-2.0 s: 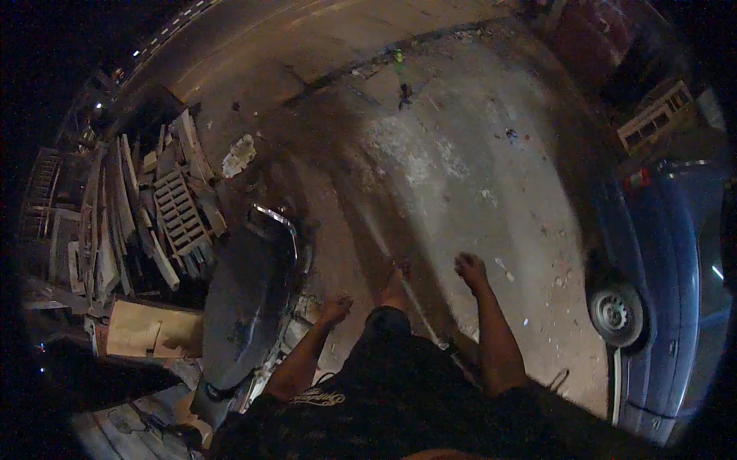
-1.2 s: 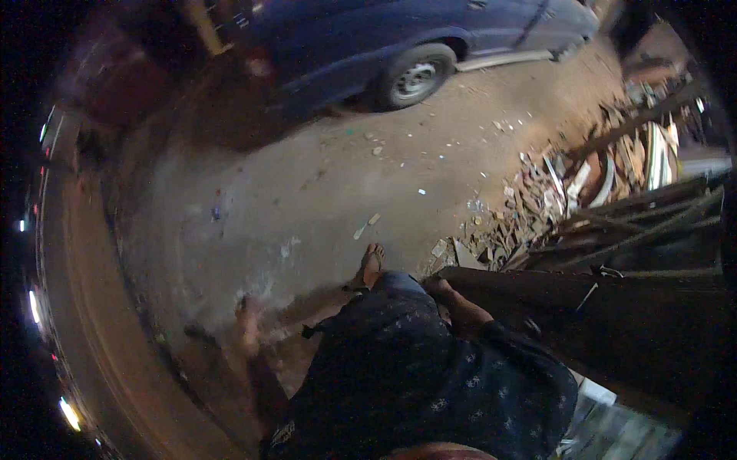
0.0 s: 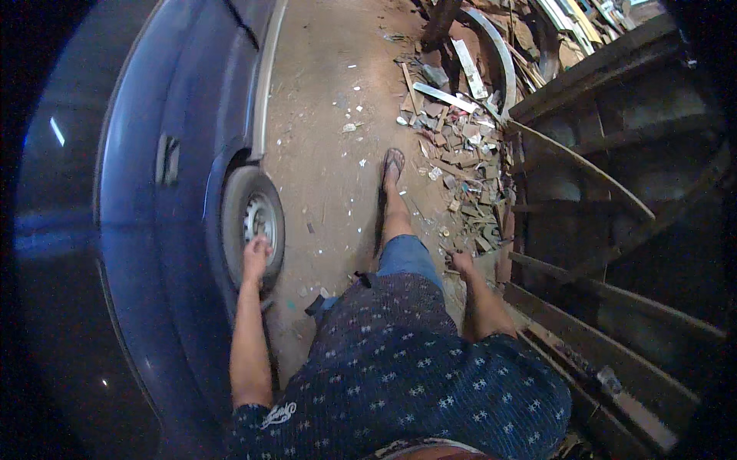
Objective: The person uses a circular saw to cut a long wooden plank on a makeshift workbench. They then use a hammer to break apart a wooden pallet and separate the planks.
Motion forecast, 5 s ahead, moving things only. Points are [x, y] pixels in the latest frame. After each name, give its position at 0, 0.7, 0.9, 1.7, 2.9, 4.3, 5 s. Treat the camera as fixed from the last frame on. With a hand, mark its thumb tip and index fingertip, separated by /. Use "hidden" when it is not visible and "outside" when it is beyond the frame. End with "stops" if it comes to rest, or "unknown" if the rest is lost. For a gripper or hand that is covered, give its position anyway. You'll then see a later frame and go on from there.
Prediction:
thin pale wooden strip: [410, 89] [418, 86] [415, 89] [413, 94] [445, 255] [584, 398] [663, 282]
left hand: [264, 240]/[266, 237] [349, 141]/[346, 150] [340, 158]/[336, 167] [328, 198]/[325, 207] [467, 230]/[470, 226] [594, 390]/[590, 385] [551, 316]/[544, 318]
right hand: [446, 251]/[446, 254] [420, 111]/[427, 111] [414, 120]/[417, 121] [410, 120]/[408, 123] [417, 314]/[415, 305] [551, 417]/[551, 413] [640, 307]/[637, 307]

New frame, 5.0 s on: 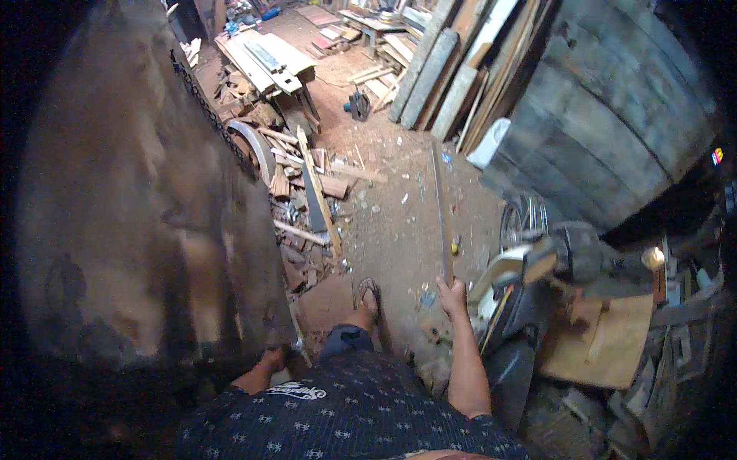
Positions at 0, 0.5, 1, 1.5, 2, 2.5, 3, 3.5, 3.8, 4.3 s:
thin pale wooden strip: [443, 219] [463, 203] [391, 112] [330, 66] [307, 61] [293, 71] [295, 68] [292, 57] [290, 53] [272, 52]
teal circular saw: [357, 107] [357, 107] [357, 107] [357, 107] [357, 107] [357, 107] [357, 107] [364, 35] [365, 8] [343, 4]
left hand: [277, 337]/[278, 341] [314, 159]/[313, 164] [354, 93]/[349, 98] [345, 57]/[340, 61] [299, 61]/[295, 68] [284, 67]/[282, 69] [286, 62]/[285, 67] [287, 51]/[288, 63] [285, 50]/[291, 61] [268, 47]/[267, 58]
right hand: [436, 279]/[437, 283] [453, 236]/[460, 238] [418, 128]/[422, 129] [365, 65]/[366, 64] [338, 55]/[338, 58] [363, 94]/[363, 98] [360, 111]/[359, 112] [369, 45]/[370, 47] [370, 19]/[372, 19] [353, 11]/[355, 11]

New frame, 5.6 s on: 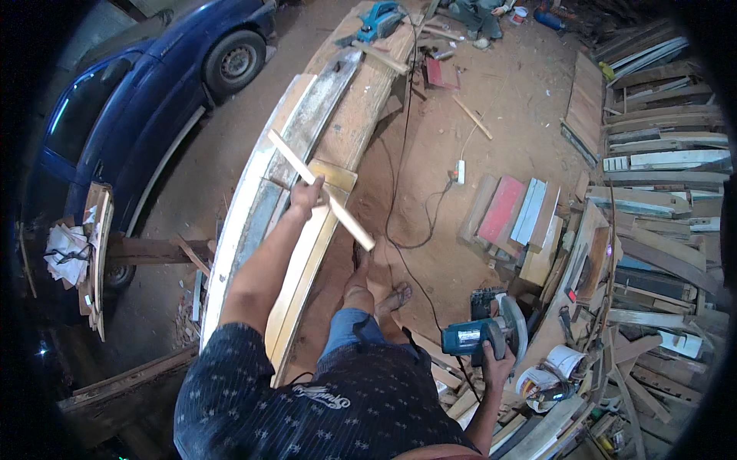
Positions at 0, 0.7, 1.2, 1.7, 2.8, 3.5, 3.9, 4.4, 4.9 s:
thin pale wooden strip: [321, 191] [320, 152] [334, 168] [341, 193] [348, 205] stops
teal circular saw: [486, 330] [454, 286] [438, 270] [432, 289] [428, 303] [426, 298] [424, 296] [427, 301] [429, 294]
left hand: [322, 176]/[316, 183] [322, 143]/[309, 140] [331, 175]/[343, 165] [321, 153]/[310, 143] [316, 165]/[309, 145] stops
right hand: [488, 344]/[494, 340] [460, 311]/[467, 311] [446, 299]/[451, 301] [437, 320]/[444, 321] [423, 327]/[429, 329] [424, 322]/[430, 325] [421, 319]/[427, 322] [423, 323]/[429, 325] [426, 316]/[432, 318]

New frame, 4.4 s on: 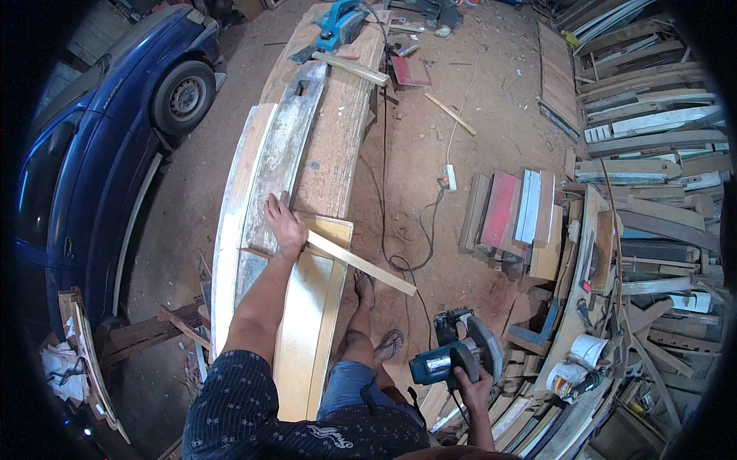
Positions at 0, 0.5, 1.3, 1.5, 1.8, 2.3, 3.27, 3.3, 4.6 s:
thin pale wooden strip: [341, 253] [342, 255] [353, 266] [357, 266] [357, 264] [356, 264] [360, 274] [359, 275] [366, 280]
teal circular saw: [459, 352] [461, 347] [460, 345] [459, 345] [460, 349] [461, 351] [487, 355] [486, 356] [457, 374]
left hand: [294, 215]/[282, 193] [295, 215]/[282, 193] [299, 228]/[284, 207] [300, 233]/[283, 212] [300, 232]/[280, 212] [294, 230]/[269, 219] [299, 236]/[275, 224] [298, 236]/[274, 224] [307, 240]/[298, 227]
right hand: [457, 370]/[462, 367] [460, 364]/[465, 361] [459, 359]/[463, 355] [458, 361]/[461, 358] [459, 364]/[462, 359] [460, 366]/[463, 361] [495, 365]/[496, 362] [494, 366]/[496, 362] [457, 413]/[466, 397]

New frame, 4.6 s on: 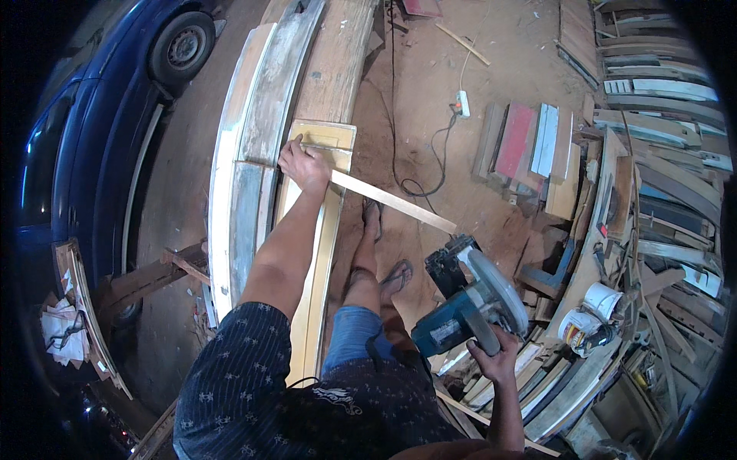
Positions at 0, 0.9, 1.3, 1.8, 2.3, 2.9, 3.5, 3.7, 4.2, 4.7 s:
teal circular saw: [470, 299] [439, 276] [435, 272] [432, 272] [429, 268] [419, 262] stops
right hand: [469, 346]/[479, 328] [434, 322]/[444, 302] [428, 319]/[442, 299] [428, 321]/[439, 300] [425, 319]/[435, 297] [412, 317]/[422, 291] stops

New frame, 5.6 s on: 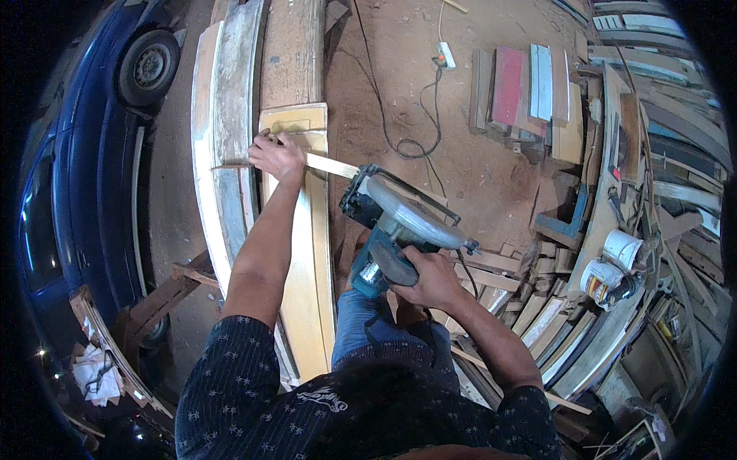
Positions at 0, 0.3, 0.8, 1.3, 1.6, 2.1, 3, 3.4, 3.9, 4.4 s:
thin pale wooden strip: [348, 171] [340, 169] [323, 167] [313, 167] [343, 159] [344, 147] [319, 182] [319, 187] [319, 189] [274, 207]
teal circular saw: [398, 225] [389, 220] [371, 208] [364, 198] [437, 215] [450, 218] [351, 189] [343, 179] [337, 171] [487, 190]
left hand: [281, 135]/[266, 134] [281, 135]/[267, 134] [281, 139]/[268, 139] [284, 139]/[270, 142] [299, 169]/[281, 150] [318, 195]/[309, 173] [319, 197]/[312, 181] [321, 201]/[314, 183] [323, 204]/[317, 185] [285, 241]/[265, 228]
right hand: [394, 287]/[404, 257] [383, 280]/[392, 251] [366, 269]/[372, 237] [359, 258]/[363, 224] [436, 273]/[448, 246] [449, 259]/[462, 244] [348, 229]/[367, 212] [340, 212]/[358, 196] [334, 204]/[353, 188] [496, 199]/[497, 192]

